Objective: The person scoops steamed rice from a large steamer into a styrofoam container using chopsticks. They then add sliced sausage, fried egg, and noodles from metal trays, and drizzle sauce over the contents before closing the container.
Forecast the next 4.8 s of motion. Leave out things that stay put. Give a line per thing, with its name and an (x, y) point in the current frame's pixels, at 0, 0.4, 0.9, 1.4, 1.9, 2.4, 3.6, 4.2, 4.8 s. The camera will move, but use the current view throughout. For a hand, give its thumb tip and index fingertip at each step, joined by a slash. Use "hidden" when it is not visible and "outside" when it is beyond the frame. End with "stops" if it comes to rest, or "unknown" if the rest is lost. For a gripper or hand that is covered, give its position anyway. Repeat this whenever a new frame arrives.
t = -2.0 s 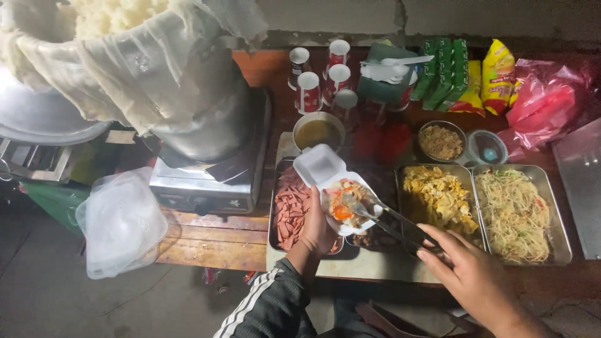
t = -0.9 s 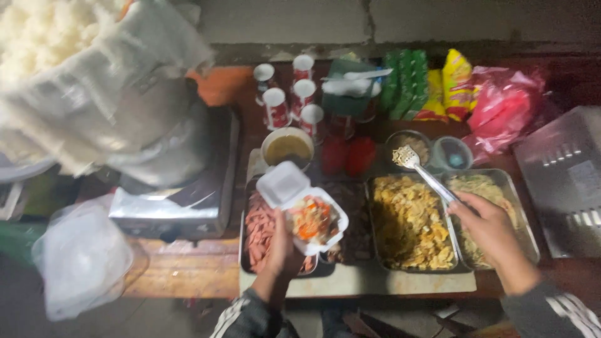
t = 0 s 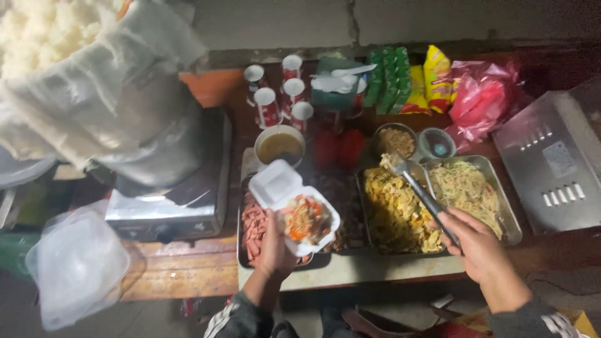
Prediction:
white styrofoam clamshell container: (296, 208) (276, 214) (271, 223) (259, 239) (258, 236) (262, 231) (268, 229) (278, 223) (300, 218)
metal tongs with black handles: (420, 192) (415, 159) (412, 266) (448, 276) (422, 279) (437, 266) (432, 203) (434, 220) (380, 232)
portion of fried egg: hidden hidden hidden hidden hidden hidden hidden (411, 201) (327, 206)
left hand: (271, 209)/(304, 202) (251, 213)/(280, 203) (245, 218)/(276, 208) (231, 233)/(265, 220) (228, 231)/(263, 218) (233, 227)/(270, 215) (236, 229)/(273, 220) (250, 221)/(279, 214) (275, 216)/(308, 212)
right hand: (441, 216)/(435, 206) (424, 184)/(439, 170) (403, 294)/(415, 289) (426, 290)/(440, 294) (410, 309)/(426, 309) (425, 302)/(439, 301) (442, 222)/(446, 211) (446, 238)/(449, 229) (411, 261)/(405, 235)

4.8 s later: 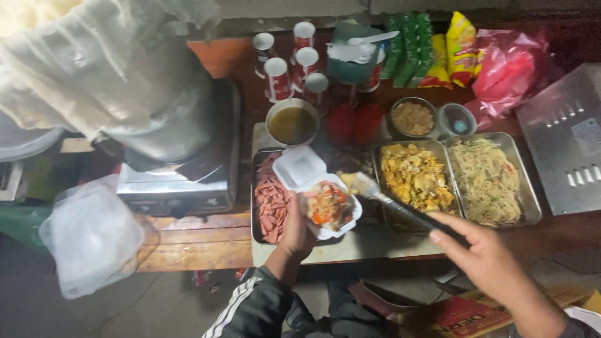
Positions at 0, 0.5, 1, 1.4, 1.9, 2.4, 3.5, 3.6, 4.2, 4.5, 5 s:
white styrofoam clamshell container: (318, 193) (319, 191) (311, 191) (319, 187) (321, 188) (314, 186) (310, 184) (304, 184) (257, 214) (173, 279) outside
metal tongs with black handles: (404, 208) (448, 185) (436, 174) (455, 176) (452, 183) (459, 161) (389, 186) (405, 167) hidden hidden hidden
portion of fried egg: (347, 181) (318, 201) (311, 200) (318, 195) (321, 196) (313, 196) (313, 192) (305, 194) (252, 222) (169, 290) hidden
left hand: (293, 191)/(326, 188) (299, 189)/(331, 186) (289, 187)/(315, 183) (294, 183)/(326, 183) (297, 185)/(328, 182) (290, 184)/(319, 183) (282, 181)/(315, 178) (268, 183)/(310, 177) (201, 220)/(256, 200) (91, 295)/(177, 257) outside
right hand: (437, 238)/(430, 212) (472, 214)/(469, 195) (448, 190)/(455, 183) (477, 197)/(472, 186) (472, 199)/(472, 188) (476, 177)/(474, 166) (419, 210)/(409, 189) (432, 197)/(428, 173) (331, 187)/(322, 166) (151, 209)/(132, 230) outside

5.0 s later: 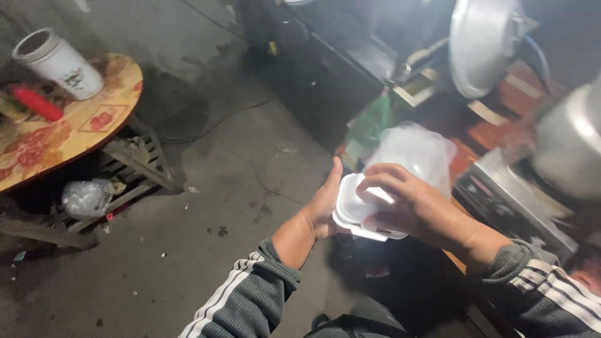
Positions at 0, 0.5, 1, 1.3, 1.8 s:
white styrofoam clamshell container: (368, 207) (302, 102) (304, 24) outside outside
left hand: (341, 157)/(382, 183) (293, 90)/(302, 95) (277, 12)/(287, 24) outside/(266, 9) (291, 11)/(280, 6)
right hand: (367, 226)/(360, 190) (323, 97)/(328, 77) (310, 15)/(314, 15) outside outside

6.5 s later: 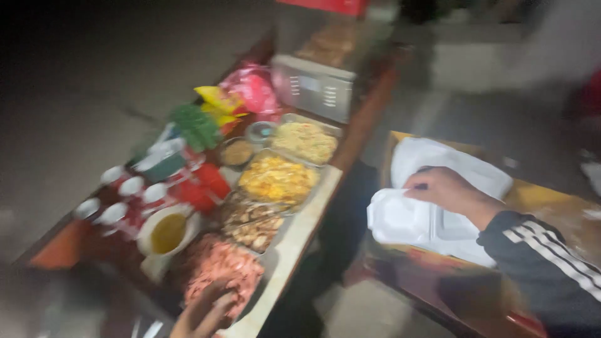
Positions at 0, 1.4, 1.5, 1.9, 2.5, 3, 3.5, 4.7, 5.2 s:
white styrofoam clamshell container: (427, 220) outside outside outside outside outside outside outside outside
right hand: (404, 197)/(403, 196) outside outside outside outside outside outside outside outside

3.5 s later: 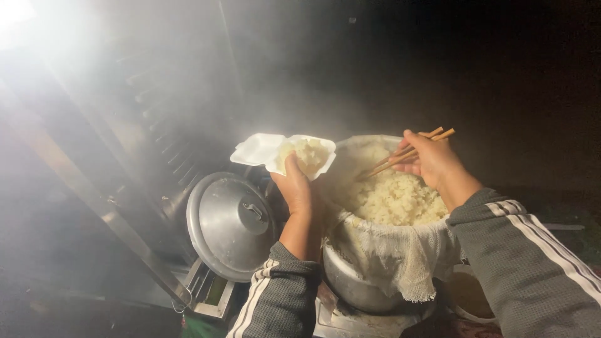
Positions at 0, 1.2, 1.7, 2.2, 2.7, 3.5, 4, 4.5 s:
white styrofoam clamshell container: (286, 155) (335, 148) (307, 156) (323, 150) (325, 153) (346, 171) (366, 194) (441, 233)
pair of wooden chopsticks: (408, 154) (524, 100) (440, 151) (416, 162) (521, 126) (523, 156) stops
portion of steamed rice: (305, 156) (343, 150) (320, 159) (338, 164) (336, 160) (363, 188) (377, 224) (466, 259)
left hand: (300, 149)/(279, 156) (320, 143)/(328, 141) (292, 153)/(299, 148) (320, 143)/(317, 140) (305, 144)/(320, 145) (338, 160)/(331, 152) (368, 202)/(358, 179) (437, 245)/(433, 208)
right hand: (408, 129)/(402, 146) (559, 59)/(536, 84) (451, 123)/(442, 143) (430, 151)/(412, 155) (521, 88)/(514, 112) (394, 171)/(397, 156) (374, 194)/(371, 181) (465, 285)/(473, 216)

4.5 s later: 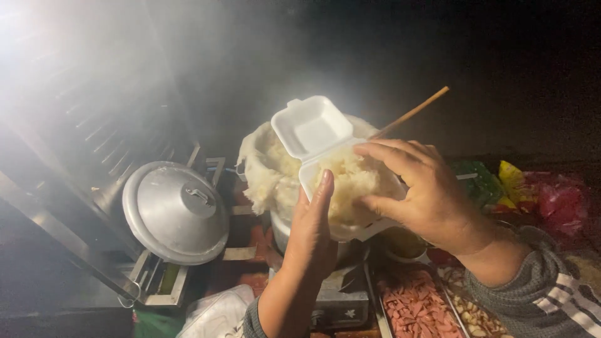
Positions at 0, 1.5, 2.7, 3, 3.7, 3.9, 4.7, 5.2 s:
metal tongs with black handles: hidden hidden hidden hidden hidden hidden (492, 297) (453, 323)
white styrofoam clamshell container: (336, 169) (435, 320) (424, 297) (430, 287) (428, 290) (426, 300) outside outside
metal sauce spoon: (427, 249) (427, 249) (430, 247) (462, 282) (444, 273) (424, 254) hidden hidden
portion of steamed rice: (355, 186) (445, 336) (433, 305) (442, 296) (441, 300) (438, 311) outside outside
left hand: (328, 174)/(335, 154) (412, 313)/(435, 318) (405, 294)/(421, 296) (412, 281)/(424, 285) (411, 287)/(421, 293) (407, 300)/(420, 302) outside outside
right hand: (357, 207)/(356, 152) (435, 269)/(431, 269) (448, 249)/(445, 249) (478, 269)/(469, 272) (467, 265)/(458, 267) (447, 254)/(442, 255) (521, 331)/(514, 304) outside/(472, 323)

